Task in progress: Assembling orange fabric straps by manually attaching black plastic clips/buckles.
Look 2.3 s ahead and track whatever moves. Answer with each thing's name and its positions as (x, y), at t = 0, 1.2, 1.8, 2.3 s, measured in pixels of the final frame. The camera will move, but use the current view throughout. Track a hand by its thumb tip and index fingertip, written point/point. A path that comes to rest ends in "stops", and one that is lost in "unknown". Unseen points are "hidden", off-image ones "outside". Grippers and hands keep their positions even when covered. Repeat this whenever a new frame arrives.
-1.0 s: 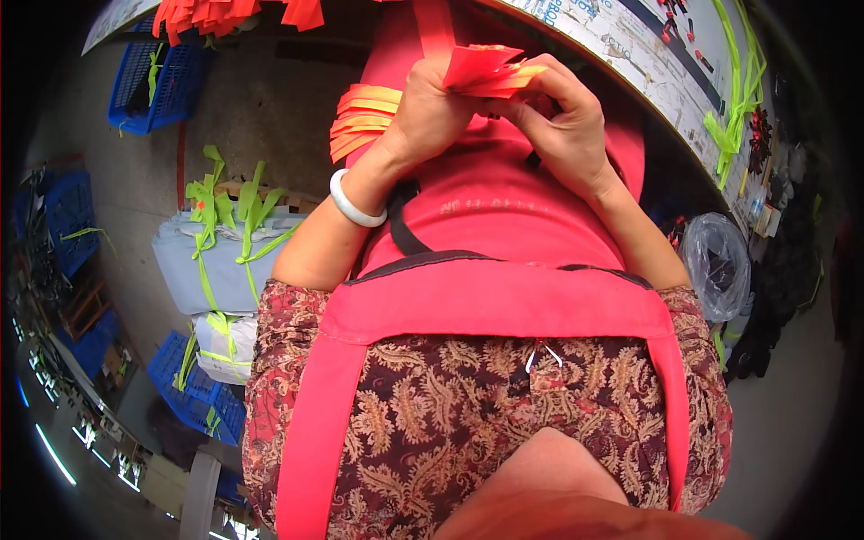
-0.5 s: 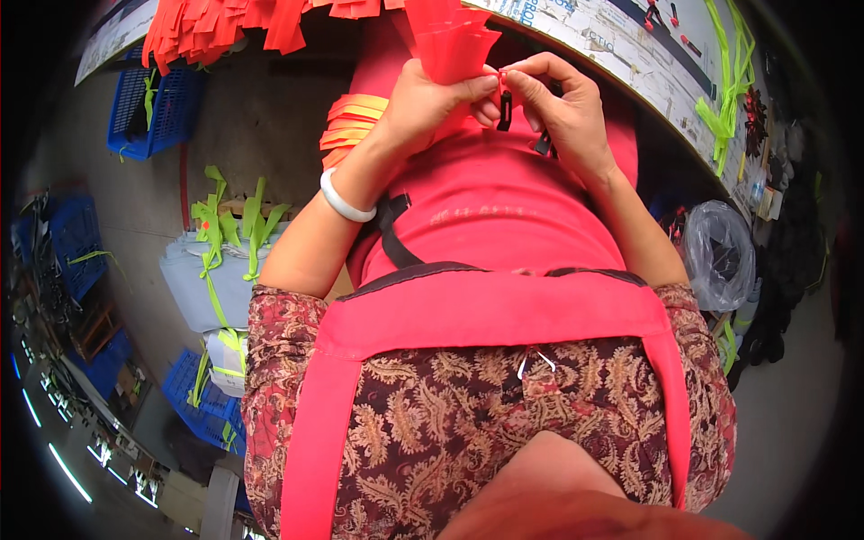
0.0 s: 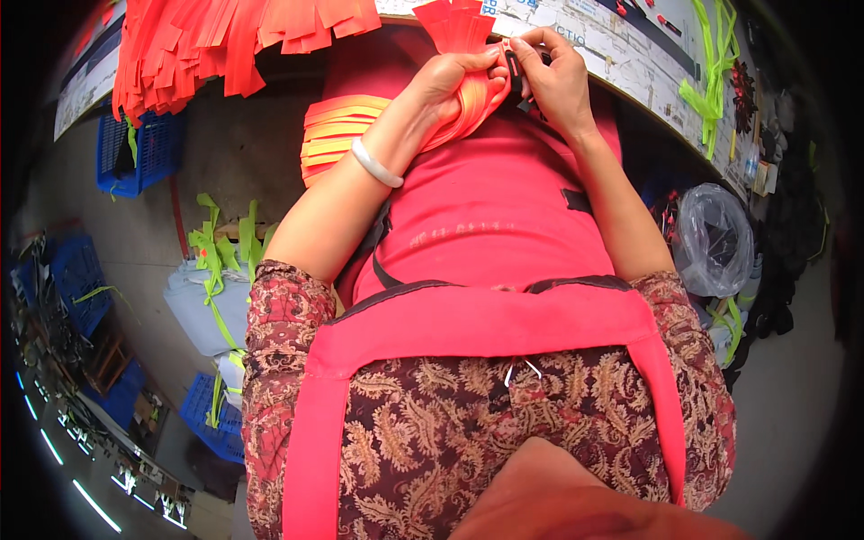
bundle of orange straps: (462, 54) (446, 62) (270, 124) (305, 103)
single orange strap: (501, 61) (505, 90) (344, 7) hidden
black plastic clip: (514, 72) (536, 102) outside hidden
bunch of black plastic clips: (531, 108) (532, 163) outside hidden
left hand: (492, 48)/(502, 55) (503, 77)/(505, 73) (290, 95)/(303, 96) (343, 92)/(350, 88)
right hand: (516, 44)/(515, 51) (499, 105)/(496, 97) outside (350, 28)/(338, 23)

